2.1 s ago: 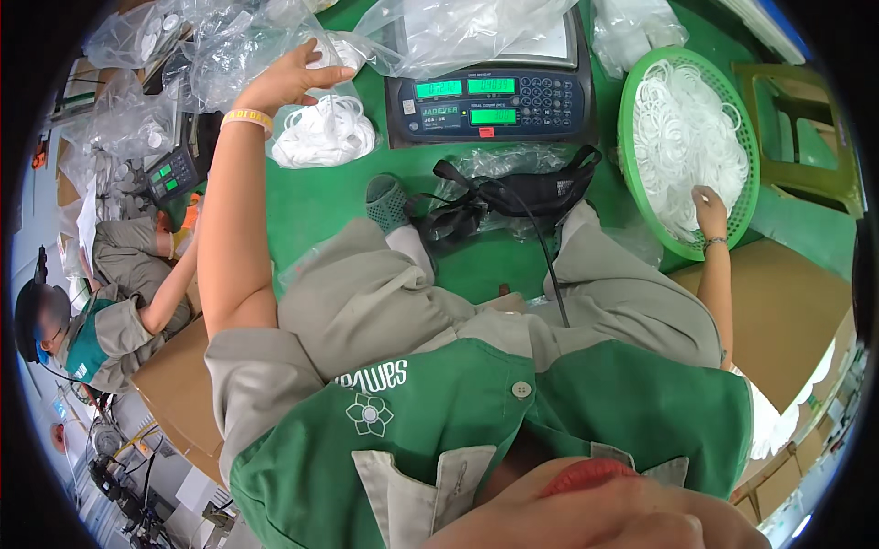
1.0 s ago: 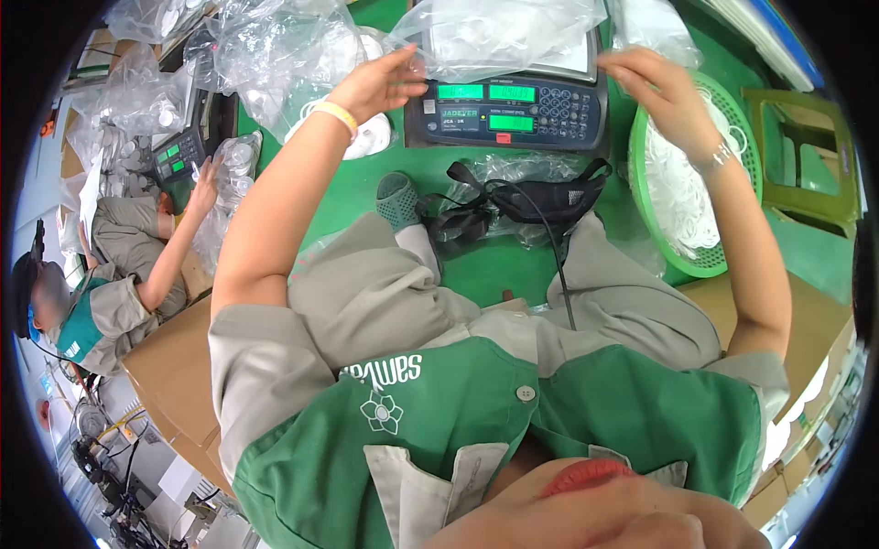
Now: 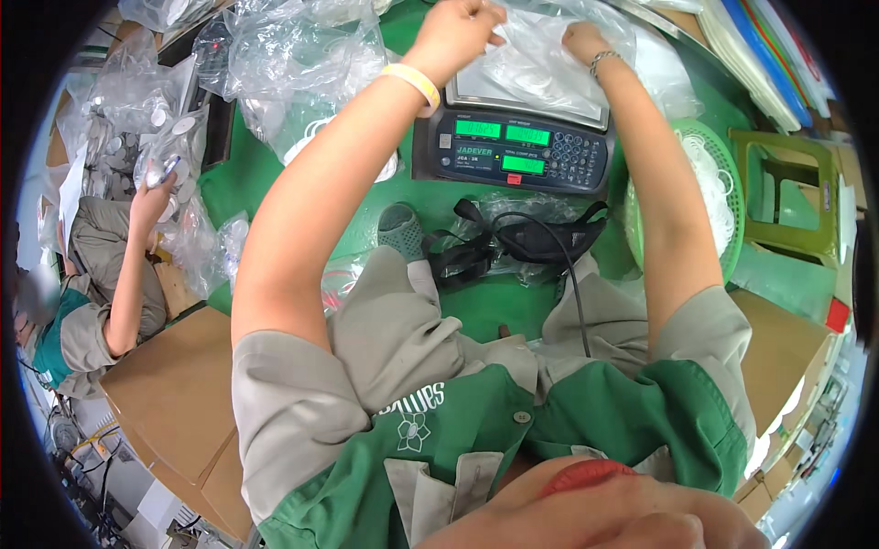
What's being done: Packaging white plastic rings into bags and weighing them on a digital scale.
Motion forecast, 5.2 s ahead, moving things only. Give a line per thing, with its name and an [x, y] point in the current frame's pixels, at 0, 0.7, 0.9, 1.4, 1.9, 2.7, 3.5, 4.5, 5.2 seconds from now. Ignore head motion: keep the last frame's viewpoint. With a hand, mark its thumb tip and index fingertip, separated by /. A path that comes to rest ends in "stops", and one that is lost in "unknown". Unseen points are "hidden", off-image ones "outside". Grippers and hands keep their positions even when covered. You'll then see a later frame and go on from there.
clear plastic bag of white rings: [538, 58] [544, 54] [538, 67] [538, 67] [538, 67] hidden [353, 94] stops
clear plastic bag: hidden hidden hidden hidden hidden hidden [620, 286] [737, 175] [733, 173]
few white plastic rings: hidden hidden [729, 106] [710, 229] hidden hidden hidden hidden hidden
left hand: [502, 14]/[499, 25] outside/[473, 1] [436, 13]/[430, 21] [425, 93]/[400, 76] [450, 85]/[425, 75] unknown
right hand: [564, 36]/[568, 38] [677, 20]/[671, 18] [762, 108]/[752, 95] [721, 216]/[718, 217] [714, 232]/[713, 230] [699, 221]/[701, 215] [631, 298]/[633, 299] [830, 233]/[826, 213] [807, 226]/[801, 209]

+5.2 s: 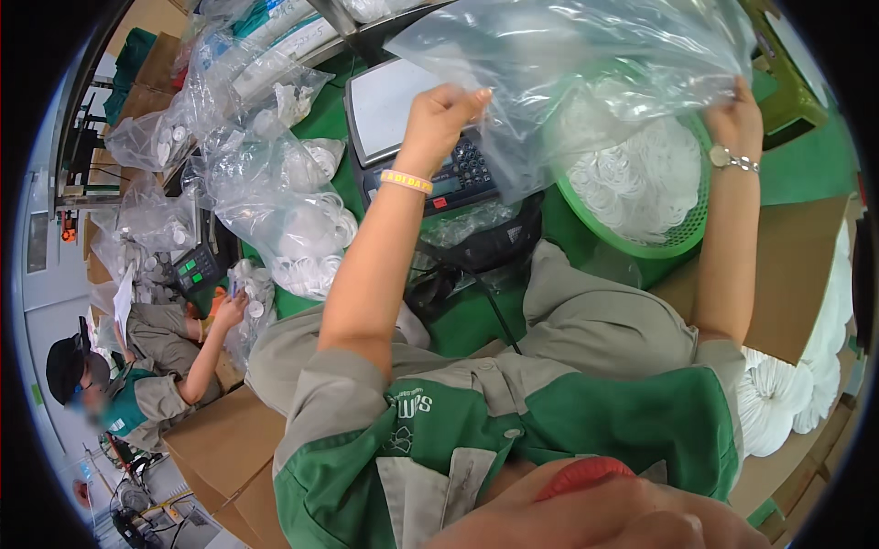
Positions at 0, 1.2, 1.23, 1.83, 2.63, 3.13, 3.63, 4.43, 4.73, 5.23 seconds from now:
clear plastic bag: [577, 80] [472, 200] [470, 200] [454, 207] [449, 196] [492, 181] [485, 165] [393, 167] [372, 191] [350, 254]
bunch of white plastic rings: hidden hidden hidden [662, 167] [501, 195] [510, 185] [499, 169] [399, 187] hidden hidden
bunch of white plastic rings: hidden hidden hidden hidden hidden hidden hidden [689, 119] [498, 105] hidden
left hand: [481, 94]/[477, 107] [416, 205]/[437, 188] [413, 205]/[432, 191] [379, 201]/[402, 193] [477, 171]/[482, 119] [451, 202]/[464, 122] [401, 185]/[408, 114] [371, 168]/[374, 111] [409, 160]/[387, 94] [382, 211]/[370, 128]
right hand: [723, 70]/[707, 59] [639, 160]/[654, 135] [638, 157]/[653, 134] [654, 151]/[665, 135] [498, 194]/[479, 178] [541, 184]/[524, 174] [674, 182]/[678, 149] [692, 138]/[691, 120] [514, 130]/[491, 104] [455, 202]/[448, 195]

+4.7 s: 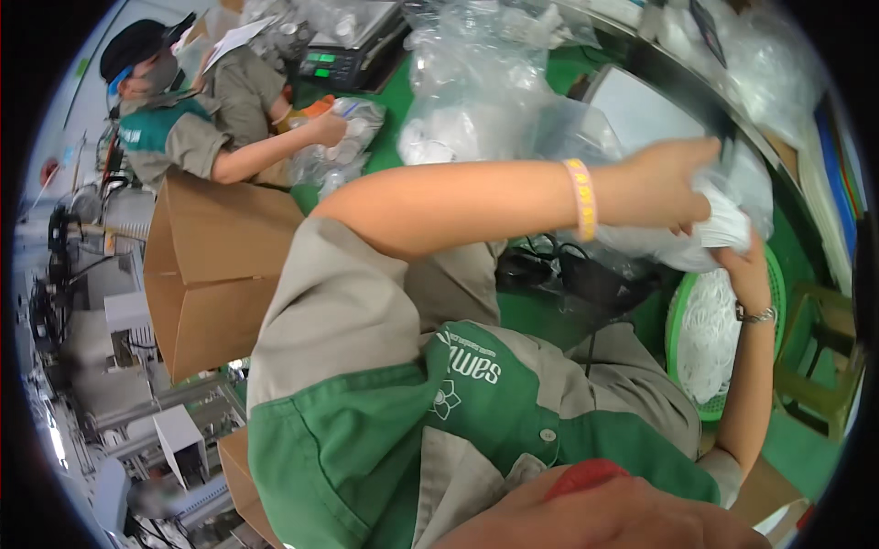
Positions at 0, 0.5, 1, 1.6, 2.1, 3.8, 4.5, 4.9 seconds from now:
clear plastic bag: [639, 185] [600, 208] [603, 198] [640, 118] [648, 130] [724, 104] [692, 108] [679, 107]
left hand: [699, 211]/[709, 148] [678, 227]/[693, 158] [649, 138]/[661, 82] [596, 39]/[616, 12] [583, 53]/[626, 43] outside outside [632, 12]/outside
right hand: [717, 245]/[718, 212] [632, 238]/[631, 228] [687, 221]/[670, 217] [734, 177]/[737, 163] [782, 176]/[769, 166] unknown

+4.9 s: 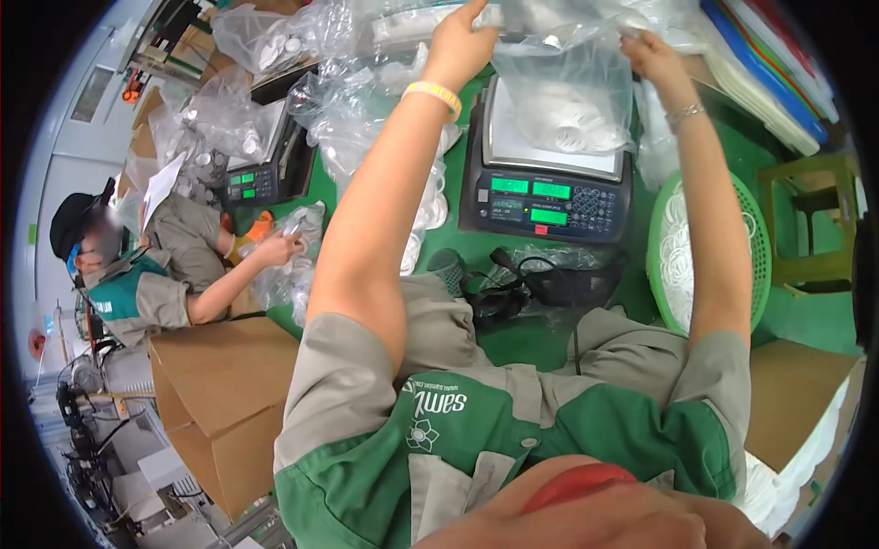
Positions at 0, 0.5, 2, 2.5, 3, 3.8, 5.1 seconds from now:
clear plastic bag: [566, 89] [563, 103] hidden hidden hidden [554, 113] [554, 113]
left hand: [478, 28]/outside [456, 2]/outside unknown
right hand: [627, 38]/[625, 35] [691, 136]/[700, 101] unknown

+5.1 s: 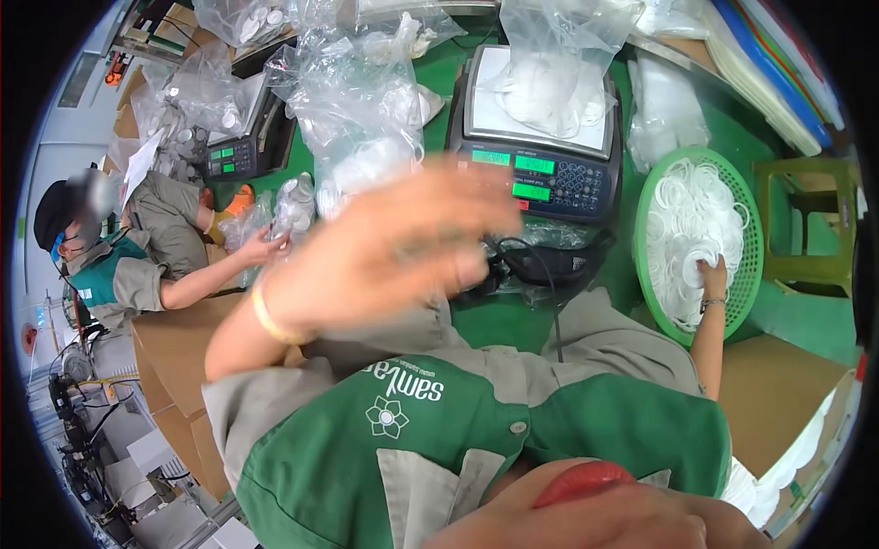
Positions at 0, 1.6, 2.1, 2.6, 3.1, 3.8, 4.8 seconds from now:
small bunch of white plastic rings: hidden hidden hidden [730, 275] [633, 25] hidden hidden
left hand: [468, 261]/[499, 214] [429, 365]/[460, 322] [454, 361]/[486, 316] [443, 355]/[478, 309] [438, 363]/[475, 317] [422, 372]/[466, 328] [440, 366]/[481, 318]
right hand: [700, 262]/[714, 251] [703, 178]/[696, 168] [662, 291]/[672, 277] [733, 264]/[739, 260] outside/[643, 0] [704, 156]/[700, 159] [659, 284]/[663, 286]

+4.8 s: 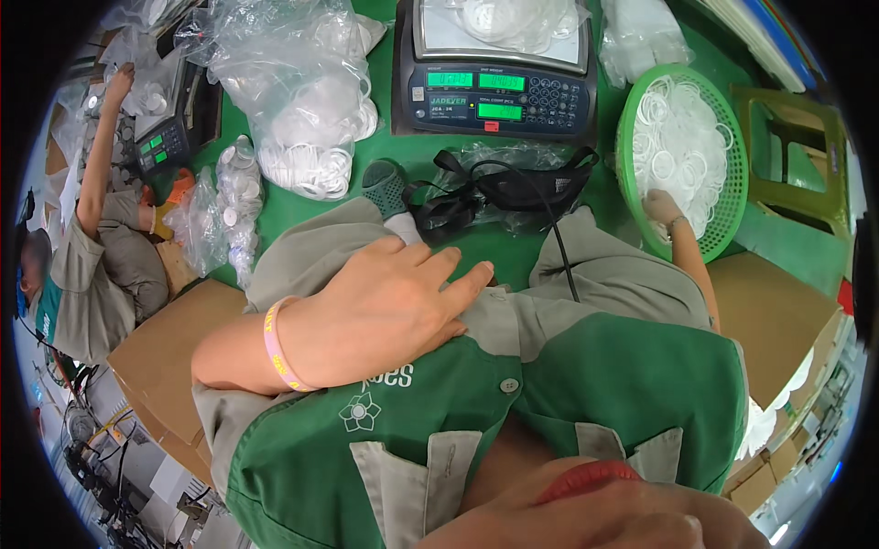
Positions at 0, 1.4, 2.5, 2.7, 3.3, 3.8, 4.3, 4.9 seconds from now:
small bunch of white plastic rings: [659, 189] [725, 25] hidden hidden hidden hidden hidden hidden
white plastic ring: hidden hidden hidden hidden hidden [683, 159] [699, 151] hidden
right hand: [643, 202]/[647, 204] [739, 13]/[733, 4] [689, 177]/[690, 182] [683, 177]/[683, 180] [675, 180]/[681, 183] [690, 161]/[685, 170] [700, 152]/[700, 154] unknown

